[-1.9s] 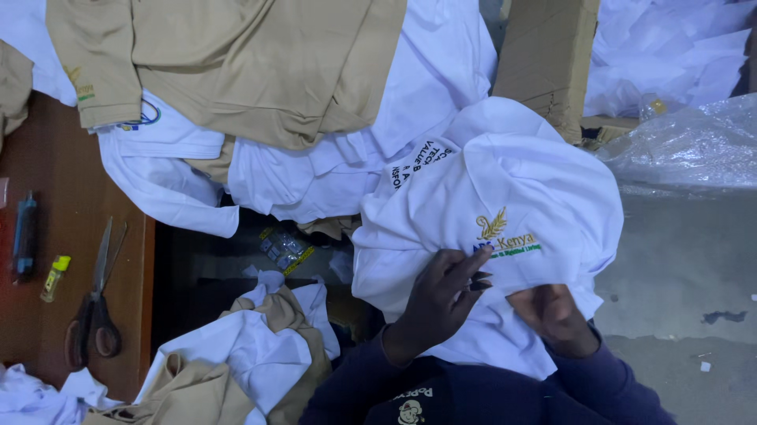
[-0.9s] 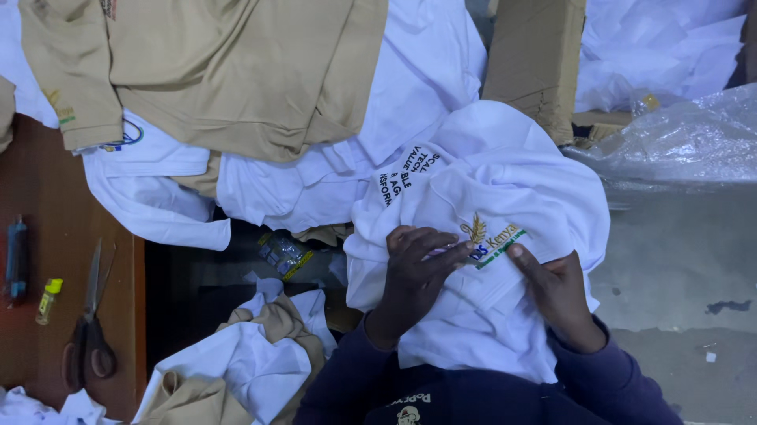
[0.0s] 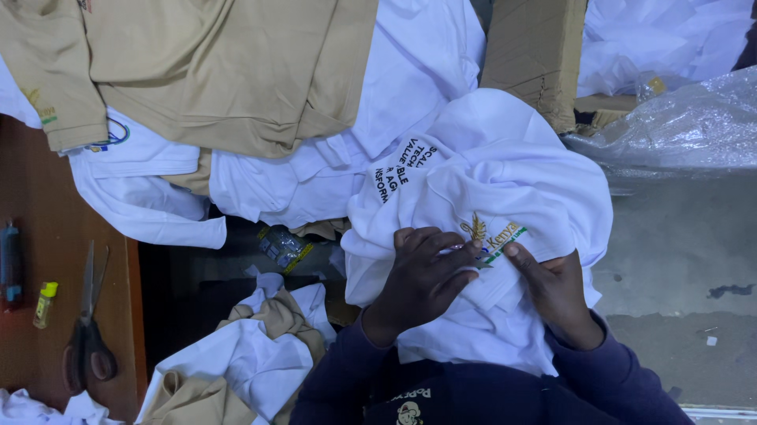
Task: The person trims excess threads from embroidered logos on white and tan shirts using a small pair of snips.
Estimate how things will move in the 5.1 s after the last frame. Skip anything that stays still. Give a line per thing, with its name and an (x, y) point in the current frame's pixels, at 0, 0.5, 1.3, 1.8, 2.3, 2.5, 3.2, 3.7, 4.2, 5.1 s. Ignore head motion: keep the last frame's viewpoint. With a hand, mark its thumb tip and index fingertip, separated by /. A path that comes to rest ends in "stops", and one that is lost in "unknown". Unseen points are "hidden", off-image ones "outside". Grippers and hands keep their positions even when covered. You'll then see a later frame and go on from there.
small thread snips: (471, 261) (470, 257) (472, 252) (478, 255) (478, 254) (479, 254) (486, 258) (480, 255) (483, 256) (490, 256)
left hand: (475, 273)/(479, 253) (476, 264)/(481, 248) (474, 260)/(482, 249) (483, 267)/(486, 242) (484, 268)/(489, 242) (486, 267)/(490, 242) (487, 264)/(492, 254) (487, 268)/(493, 255) (489, 265)/(497, 255) (494, 263)/(500, 248)
right hand: (505, 248)/(510, 224) (500, 240)/(507, 223) (500, 241)/(503, 228) (522, 235)/(513, 220) (521, 237)/(507, 221) (519, 238)/(508, 219) (514, 237)/(501, 216) (512, 244)/(505, 218) (517, 243)/(508, 213) (540, 242)/(527, 224)

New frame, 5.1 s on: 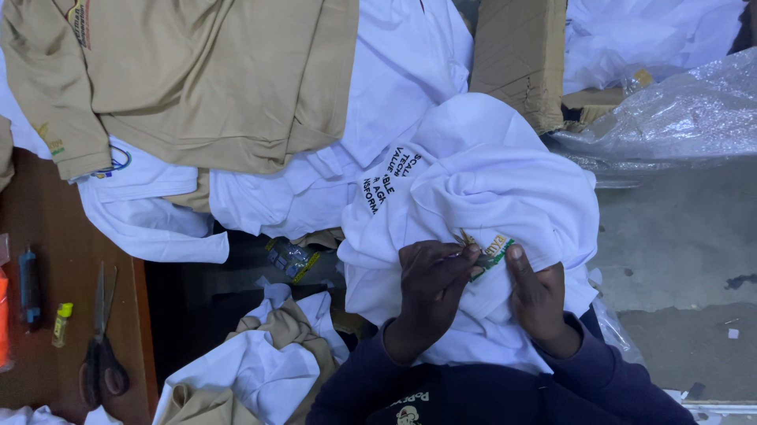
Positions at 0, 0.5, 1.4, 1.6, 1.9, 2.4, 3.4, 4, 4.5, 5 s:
left hand: (475, 267)/(479, 251) (478, 268)/(474, 250) (481, 262)/(484, 239) (485, 263)/(484, 241) (485, 263)/(489, 240) (481, 261)/(486, 238) (478, 257)/(488, 246) (476, 254)/(480, 233) (481, 259)/(486, 233) (477, 252)/(484, 238)
right hand: (522, 242)/(509, 225) (519, 243)/(505, 224) (529, 246)/(511, 254) (530, 250)/(512, 259) (527, 245)/(508, 253) (521, 242)/(502, 250) (524, 257)/(510, 261) (526, 254)/(512, 259) (523, 245)/(506, 252) (516, 244)/(500, 252)

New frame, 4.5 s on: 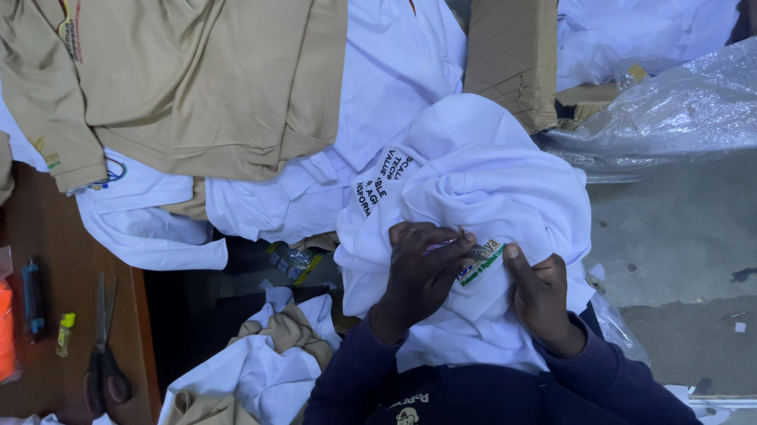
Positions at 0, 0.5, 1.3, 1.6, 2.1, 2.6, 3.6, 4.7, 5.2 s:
small thread snips: (466, 250) (463, 249) (454, 239) (452, 266) (458, 269) (445, 265) (447, 259) stops
left hand: (471, 262)/(475, 237) (467, 256)/(474, 241) (458, 248)/(457, 225) (452, 275)/(447, 258) (456, 274)/(452, 257) (446, 269)/(440, 253) (445, 263)/(441, 251) (446, 255)/(442, 245) (451, 265)/(446, 241)
right hand: (516, 247)/(499, 254) (509, 246)/(493, 254) (466, 260)/(473, 236) (493, 274)/(492, 263) (492, 273)/(492, 250) (494, 279)/(498, 250) (502, 294)/(494, 290) (495, 291)/(488, 243) (529, 280)/(509, 254)

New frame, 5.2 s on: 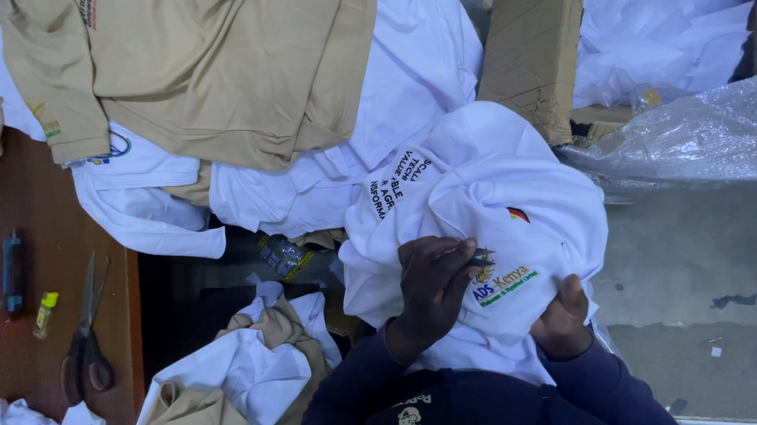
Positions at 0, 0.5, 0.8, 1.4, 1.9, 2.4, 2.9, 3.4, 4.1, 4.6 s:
left hand: (476, 266)/(473, 241) (480, 271)/(480, 251) (475, 263)/(476, 255) (474, 255)/(474, 244) (470, 265)/(467, 242) (470, 263)/(471, 237) (469, 264)/(470, 240) (470, 263)/(473, 239) (469, 252)/(476, 235) (475, 257)/(476, 235)
right hand: (549, 287)/(530, 259) (547, 253)/(513, 235) (546, 246)/(497, 236) (543, 252)/(502, 241) (546, 250)/(504, 238) (542, 249)/(501, 238) (540, 248)/(499, 238) (542, 245)/(499, 238) (543, 251)/(503, 240) (542, 252)/(504, 243)

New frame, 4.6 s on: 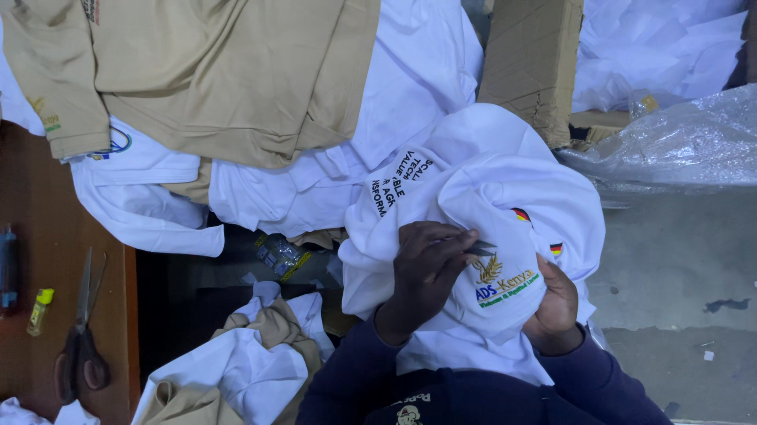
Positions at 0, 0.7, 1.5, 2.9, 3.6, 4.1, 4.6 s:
right hand: (541, 252)/(504, 243) (539, 254)/(501, 244) (545, 250)/(507, 234) (537, 282)/(528, 271) stops

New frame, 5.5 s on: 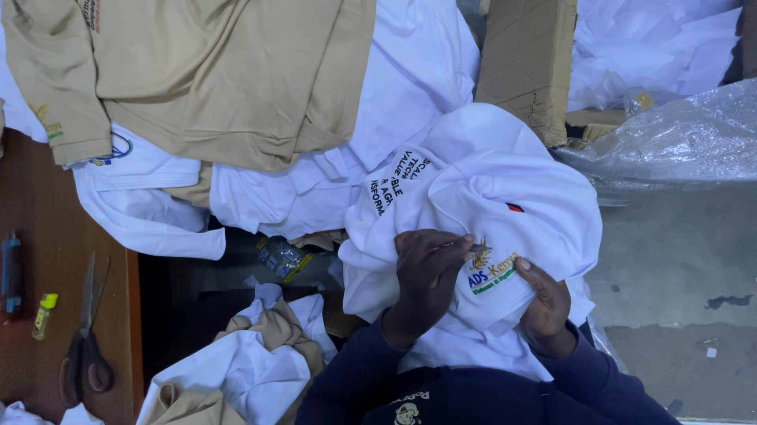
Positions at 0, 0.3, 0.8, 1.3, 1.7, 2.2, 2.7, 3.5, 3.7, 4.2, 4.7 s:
small thread snips: (475, 248) (475, 259) stops
left hand: (468, 252)/(474, 240) (471, 265)/(472, 249) (472, 270)/(476, 249) (470, 271)/(471, 249) (473, 272)/(478, 250) (469, 266)/(474, 247) (467, 272)/(470, 252) stops

